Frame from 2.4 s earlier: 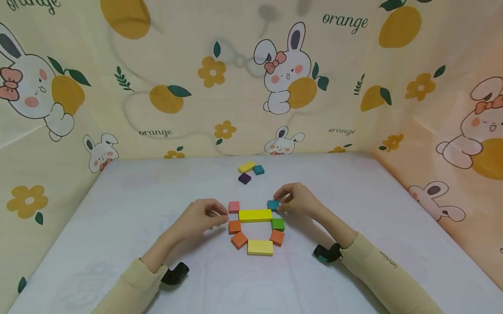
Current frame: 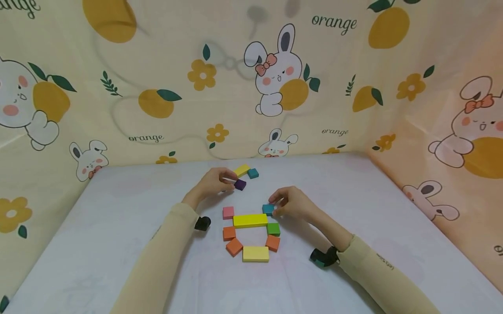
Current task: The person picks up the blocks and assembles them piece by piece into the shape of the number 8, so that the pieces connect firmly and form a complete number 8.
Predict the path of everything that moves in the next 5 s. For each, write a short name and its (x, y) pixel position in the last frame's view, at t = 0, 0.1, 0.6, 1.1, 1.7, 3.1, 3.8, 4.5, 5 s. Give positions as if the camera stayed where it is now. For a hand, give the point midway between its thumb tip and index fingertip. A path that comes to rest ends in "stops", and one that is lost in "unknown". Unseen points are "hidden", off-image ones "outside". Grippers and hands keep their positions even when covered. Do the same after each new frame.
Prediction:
small purple square block: (240, 185) (240, 185) (240, 185) (240, 186) (229, 187) (228, 199) stops
left hand: (240, 182) (241, 182) (243, 183) (243, 185) (230, 186) (229, 197) stops

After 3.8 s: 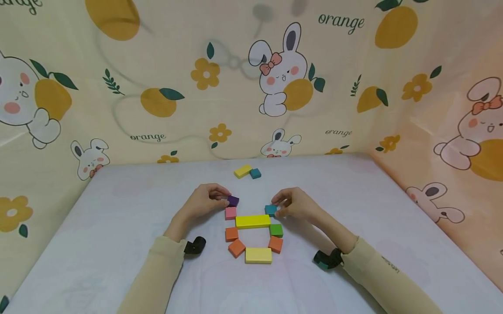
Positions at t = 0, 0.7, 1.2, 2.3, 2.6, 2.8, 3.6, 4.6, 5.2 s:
right hand: (278, 209) (278, 208) (278, 209) (278, 209) (278, 209) (278, 209) (275, 183) (268, 169) (263, 171)

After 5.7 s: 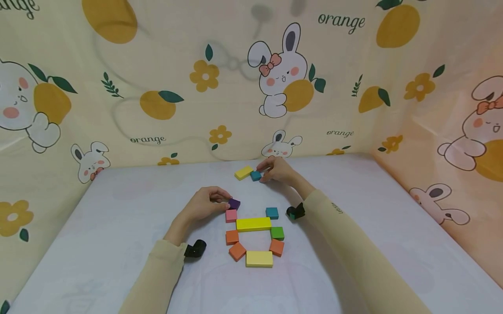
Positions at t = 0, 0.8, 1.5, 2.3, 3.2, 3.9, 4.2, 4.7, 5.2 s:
small teal square block: (255, 175) (261, 179) (266, 190) (271, 197) (267, 202) stops
right hand: (263, 174) (269, 178) (273, 190) (279, 196) (275, 200) stops

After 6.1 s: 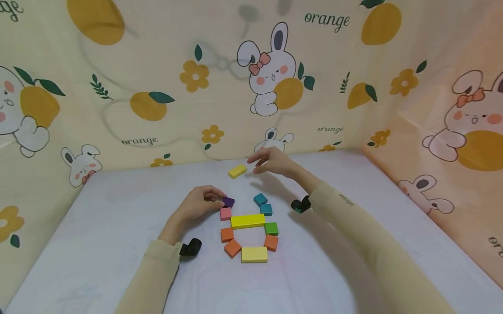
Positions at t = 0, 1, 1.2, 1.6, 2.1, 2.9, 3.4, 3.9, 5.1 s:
pale yellow rectangular block: (237, 171) (237, 171) (237, 170) (237, 171) (237, 171) (242, 173) (246, 174) (244, 179) (246, 190)
right hand: (255, 167) (248, 165) (247, 165) (247, 166) (248, 168) (253, 170) (256, 171) (257, 176) (258, 187)

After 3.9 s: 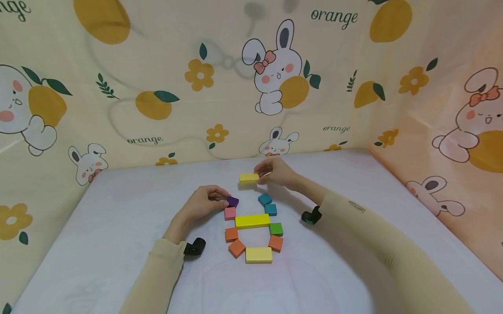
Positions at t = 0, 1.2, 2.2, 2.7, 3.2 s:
pale yellow rectangular block: (248, 179) (250, 189) (249, 193) stops
right hand: (261, 176) (262, 187) (261, 189) stops

